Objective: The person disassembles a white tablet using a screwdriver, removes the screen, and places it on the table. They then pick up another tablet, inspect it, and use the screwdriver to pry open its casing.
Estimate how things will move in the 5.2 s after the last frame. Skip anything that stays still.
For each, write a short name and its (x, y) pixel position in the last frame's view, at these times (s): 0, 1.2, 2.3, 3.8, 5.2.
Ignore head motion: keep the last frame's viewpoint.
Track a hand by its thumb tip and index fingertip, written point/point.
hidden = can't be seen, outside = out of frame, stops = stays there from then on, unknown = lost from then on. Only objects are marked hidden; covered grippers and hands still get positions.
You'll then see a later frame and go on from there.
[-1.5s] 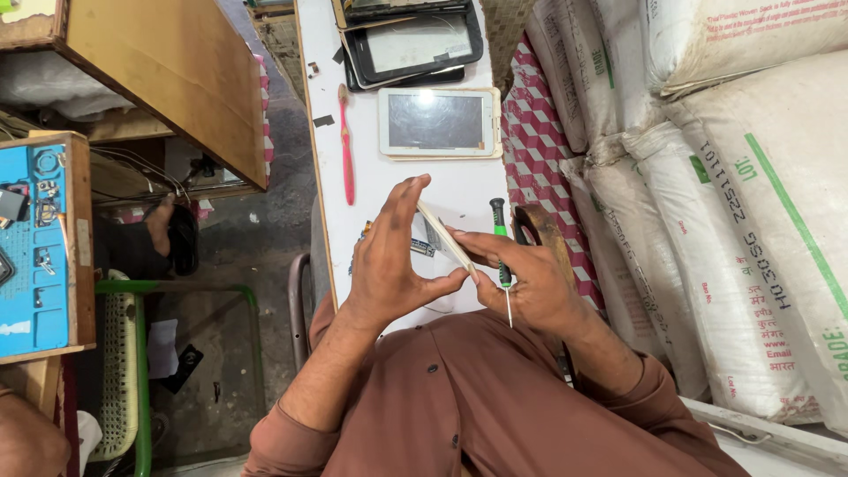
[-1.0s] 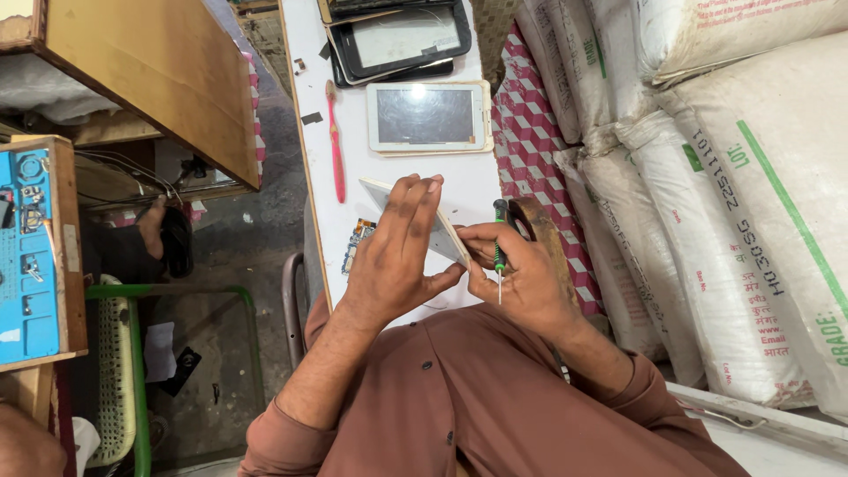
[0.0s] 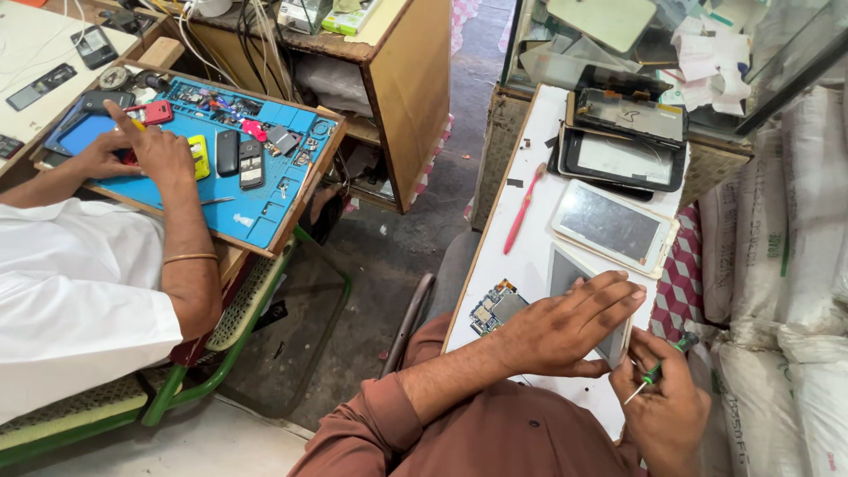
white tablet: (590, 302) (603, 320) (614, 304) stops
green and black screwdriver: (657, 370) (670, 377) (669, 380) (683, 358) (692, 358)
left hand: (609, 365)/(640, 294) (617, 390)/(636, 296) (629, 378)/(651, 298) (629, 372)/(659, 296) (629, 375)/(659, 317)
right hand: (622, 358)/(645, 332) (625, 363)/(651, 332) (636, 360)/(662, 334) (651, 343)/(662, 319) (651, 345)/(672, 315)

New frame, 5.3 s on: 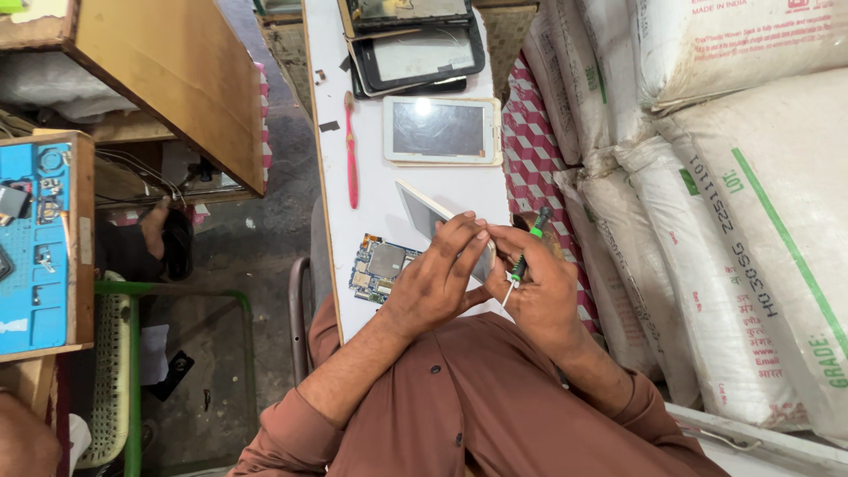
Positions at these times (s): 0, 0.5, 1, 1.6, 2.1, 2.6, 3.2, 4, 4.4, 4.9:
white tablet: (445, 231) (445, 231) (452, 242) (461, 259) (458, 269) (422, 250) (407, 268) (396, 265) (397, 259) (390, 258)
green and black screwdriver: (526, 254) (525, 259) (530, 261) (543, 282) (523, 310) (507, 313) (489, 319) (491, 312) stops
left hand: (491, 290)/(484, 234) (493, 286)/(484, 233) (494, 310)/(470, 233) (459, 239)/(398, 199) (463, 242)/(445, 215) (437, 265)/(365, 190) (407, 242)/(371, 205) (408, 256)/(341, 207) (427, 269)/(341, 211) (417, 263)/(335, 208)
right hand: (493, 260)/(496, 223) (492, 260)/(496, 226) (499, 262)/(501, 234) (511, 273)/(511, 250) (492, 305)/(481, 281) (463, 324)/(466, 295) (457, 337)/(450, 298) (468, 326)/(459, 292) (468, 322)/(457, 289) (464, 320)/(455, 281)

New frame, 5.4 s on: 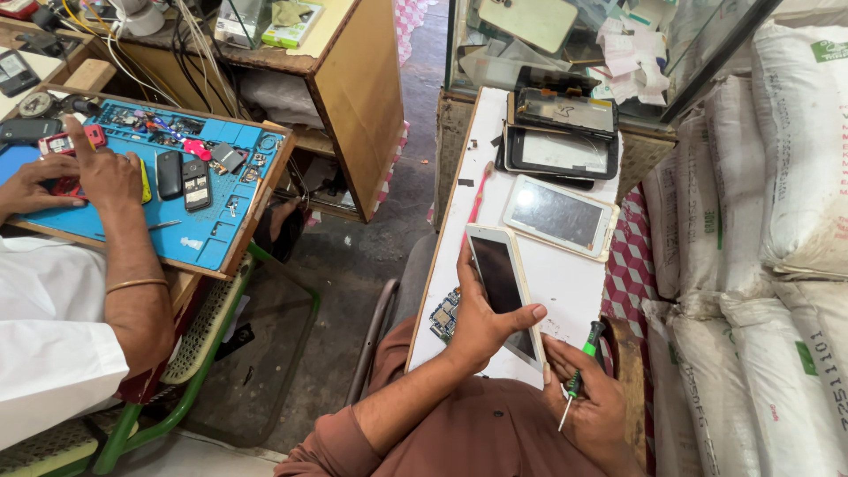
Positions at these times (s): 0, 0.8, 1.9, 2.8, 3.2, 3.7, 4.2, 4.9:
white tablet: (505, 294) (483, 245) (497, 268) (495, 270) (491, 270) (497, 276) (507, 275) (518, 277)
green and black screwdriver: (579, 374) (622, 383) (562, 363) (565, 353) (570, 355) (577, 355) (579, 360) (583, 371)
left hand: (543, 309)/(476, 236) (486, 242)/(482, 217) (479, 251)/(499, 248) (490, 263)/(488, 240) (500, 271)/(476, 231) (512, 278)/(474, 235) (517, 274)/(475, 240) (525, 270)/(506, 246)
right hand: (545, 374)/(554, 339) (636, 391)/(600, 369) (545, 360)/(544, 338) (550, 352)/(558, 323) (552, 352)/(562, 322) (560, 349)/(568, 327) (560, 353)/(563, 328) (568, 368)/(571, 343)

